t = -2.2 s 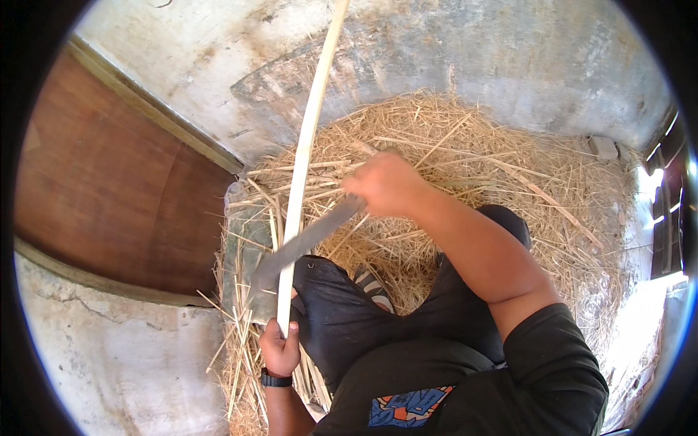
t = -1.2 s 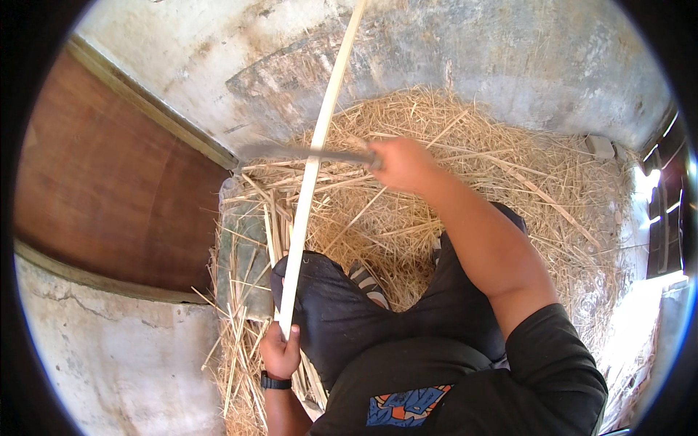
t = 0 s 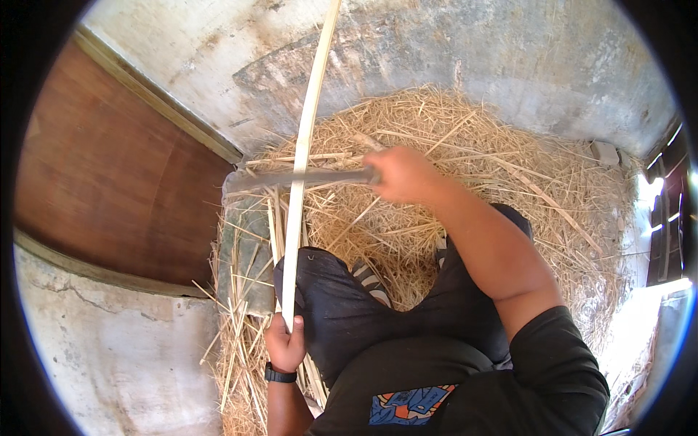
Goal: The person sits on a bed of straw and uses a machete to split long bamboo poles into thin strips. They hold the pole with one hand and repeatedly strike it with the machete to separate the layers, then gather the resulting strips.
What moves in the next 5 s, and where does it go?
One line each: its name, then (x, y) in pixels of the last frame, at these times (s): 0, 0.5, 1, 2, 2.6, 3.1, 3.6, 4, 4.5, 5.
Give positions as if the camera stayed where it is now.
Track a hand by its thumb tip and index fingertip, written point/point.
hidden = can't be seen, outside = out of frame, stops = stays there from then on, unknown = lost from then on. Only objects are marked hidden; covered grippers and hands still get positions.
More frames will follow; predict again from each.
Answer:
long pale bamboo strip: (300, 163) (321, 164) (320, 164) (317, 164) (309, 162) (321, 167) (325, 165) (319, 169) (298, 174) (308, 173)
machete: (316, 178) (333, 145) (361, 89) (336, 144) (338, 141) (328, 190) (324, 222) (342, 130) (350, 119) (348, 115)
left hand: (299, 317)/(293, 324) (301, 323)/(293, 329) (292, 327)/(281, 332) (289, 326)/(281, 331) (287, 324)/(279, 329) (289, 324)/(280, 328) (289, 325)/(279, 329) (284, 329)/(274, 334) (281, 333)/(271, 338) (276, 330)/(266, 339)
right hand: (374, 184)/(372, 174) (379, 168)/(380, 162) (399, 139)/(404, 133) (387, 157)/(383, 149) (385, 159)/(385, 151) (376, 175)/(375, 165) (372, 184)/(373, 176) (386, 156)/(392, 150) (386, 157)/(390, 150) (394, 149)/(396, 146)

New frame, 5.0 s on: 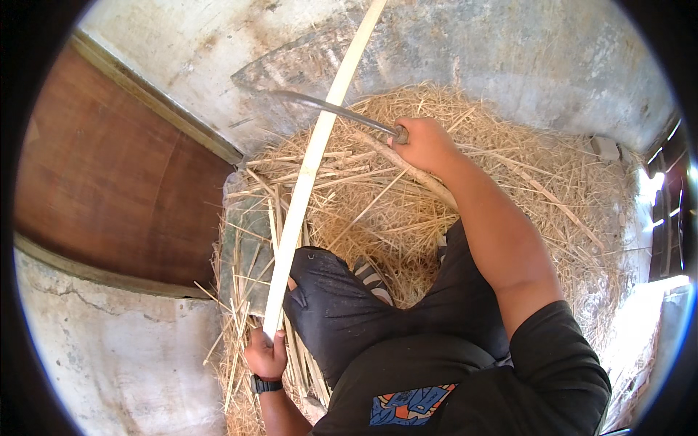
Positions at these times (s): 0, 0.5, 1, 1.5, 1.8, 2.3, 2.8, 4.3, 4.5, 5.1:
long pale bamboo strip: (308, 172) (317, 160) (310, 168) (307, 168) (315, 168) (313, 168) (318, 169) (317, 171) (322, 184) (303, 204)
machete: (347, 113) (323, 172) (323, 153) (327, 149) (317, 208) (317, 209) (315, 200) (335, 132) (342, 133) (357, 113)
left hand: (278, 329)/(268, 338) (269, 321)/(255, 323) (271, 323)/(263, 321) (273, 323)/(265, 325) (277, 324)/(268, 323) (275, 326)/(268, 330) (277, 326)/(271, 331) (269, 332)/(260, 332) (268, 338)/(260, 338) (255, 353)/(250, 356)
right hand: (393, 147)/(396, 143) (386, 165)/(384, 156) (384, 163)/(382, 154) (388, 158)/(387, 150) (372, 176)/(370, 168) (371, 175)/(366, 168) (374, 173)/(369, 165) (388, 151)/(390, 142) (393, 144)/(397, 138) (399, 144)/(401, 132)

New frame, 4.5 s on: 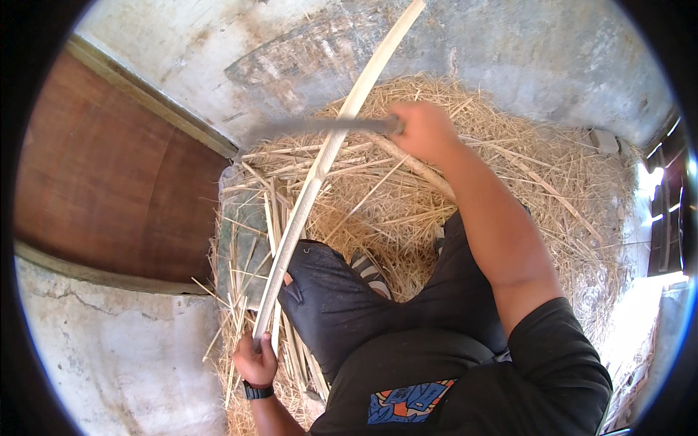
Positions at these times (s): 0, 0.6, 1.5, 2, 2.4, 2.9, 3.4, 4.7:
long pale bamboo strip: (316, 177) (298, 197) (324, 189) (325, 189) (336, 188) (307, 162) (314, 155) (315, 168)
machete: (336, 124) (351, 104) (396, 72) (405, 63) (423, 47) (351, 94) (342, 107) (312, 215)
left hand: (265, 334)/(257, 334) (253, 349)/(247, 352) (279, 355)/(263, 359) (270, 351)/(261, 356) (274, 352)/(268, 354) (269, 329)/(261, 337) (288, 308)/(279, 318) (274, 322)/(264, 330)
right hand: (389, 135)/(392, 128) (395, 135)/(396, 123) (415, 107)/(418, 103) (415, 100)/(424, 103) (423, 94)/(430, 92) (391, 127)/(396, 123) (386, 143)/(383, 136) (366, 172)/(365, 161)

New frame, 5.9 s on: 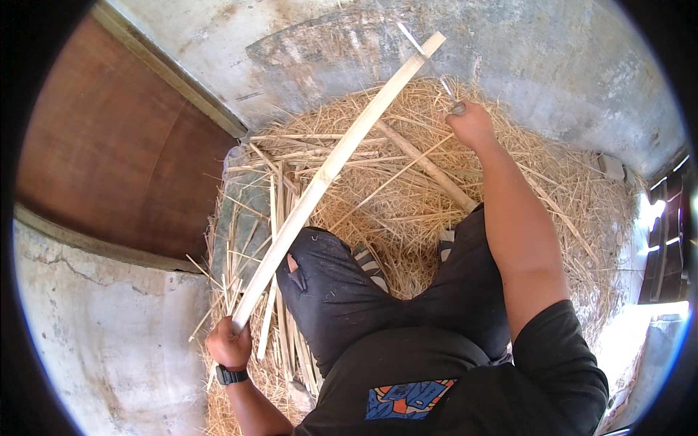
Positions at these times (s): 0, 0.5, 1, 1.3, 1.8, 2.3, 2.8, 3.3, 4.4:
long pale bamboo strip: (326, 175) (322, 165) (326, 153) (337, 154) (335, 147) (327, 150) (342, 164) (334, 180) (260, 207)
machete: (435, 71) (335, 148) (336, 131) (343, 135) (324, 171) (349, 142) (325, 131) (311, 148) (285, 140)
left hand: (244, 324)/(233, 321) (273, 299)/(260, 302) (277, 292)/(263, 295) (273, 294)/(260, 293) (268, 298)/(256, 292) (268, 293)/(251, 294) (273, 293)/(253, 301) (259, 296)/(237, 291) (114, 352)/(108, 288)
right hand: (440, 117)/(446, 113) (397, 161)/(392, 150) (396, 154)/(393, 146) (411, 158)/(410, 152) (402, 162)/(398, 158) (384, 173)/(397, 160) (326, 199)/(331, 198) (309, 202)/(315, 203) (263, 189)/(262, 202)

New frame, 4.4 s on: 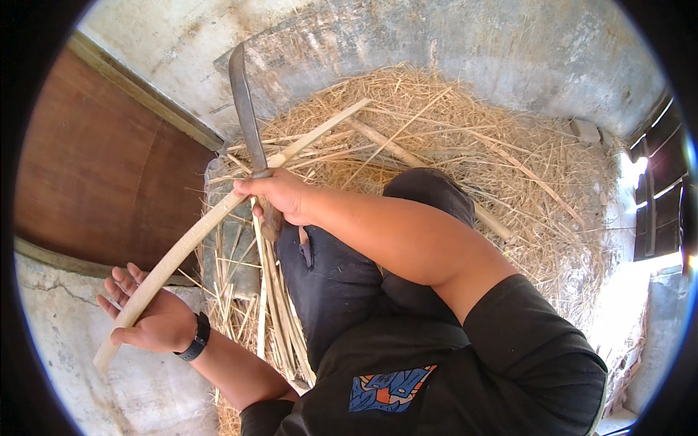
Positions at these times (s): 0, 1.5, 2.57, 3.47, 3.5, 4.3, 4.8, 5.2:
long pale bamboo strip: (234, 197) (199, 176) (213, 188) (229, 195) (230, 193) (228, 192) (219, 186) (215, 195)
machete: (252, 136) (273, 175) (249, 188) (318, 189) (313, 196) (326, 185) (278, 179) (227, 195)
left hand: (110, 347)/(103, 289) (57, 238)/(94, 189) (57, 255)/(87, 218) (65, 272)/(91, 236) (65, 270)/(91, 235) (69, 270)/(96, 245) (62, 262)/(92, 232) (64, 273)/(95, 240)
right hand: (236, 182)/(237, 195) (303, 215)/(306, 204) (293, 219)/(295, 207) (331, 222)/(332, 220) (323, 221)/(325, 218) (327, 215)/(323, 207) (295, 210)/(297, 203) (286, 214)/(285, 206)

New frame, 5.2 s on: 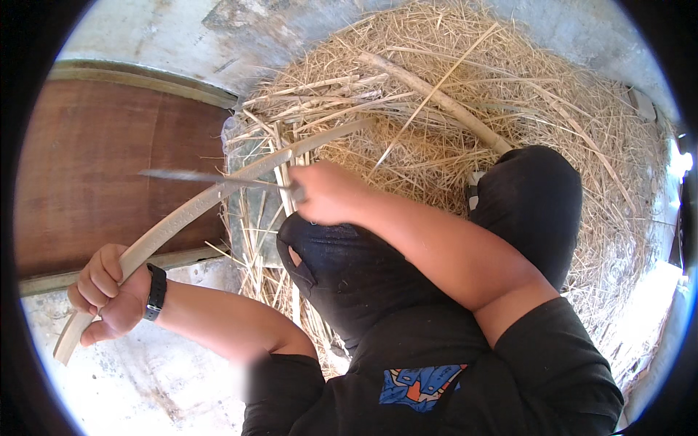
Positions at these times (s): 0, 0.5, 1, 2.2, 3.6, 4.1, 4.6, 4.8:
long pale bamboo strip: (215, 194) (222, 188) (213, 186) (208, 172) (221, 163) (221, 168) (226, 174) (234, 168)
machete: (234, 181) (243, 171) (238, 170) (332, 134) (291, 152) (311, 152) (318, 155) (248, 177)
left hand: (81, 349)/(93, 307) (78, 347)/(89, 304) (76, 335)/(86, 288) (66, 302)/(78, 251) (62, 292)/(76, 246) (68, 290)/(83, 245) (77, 295)/(92, 255) (75, 302)/(87, 261)
right hand: (311, 195)/(309, 183) (314, 201)/(313, 182) (306, 206)/(305, 189) (362, 168)/(370, 148) (331, 189)/(326, 171) (342, 187)/(340, 174) (351, 189)/(343, 178) (329, 194)/(320, 181)

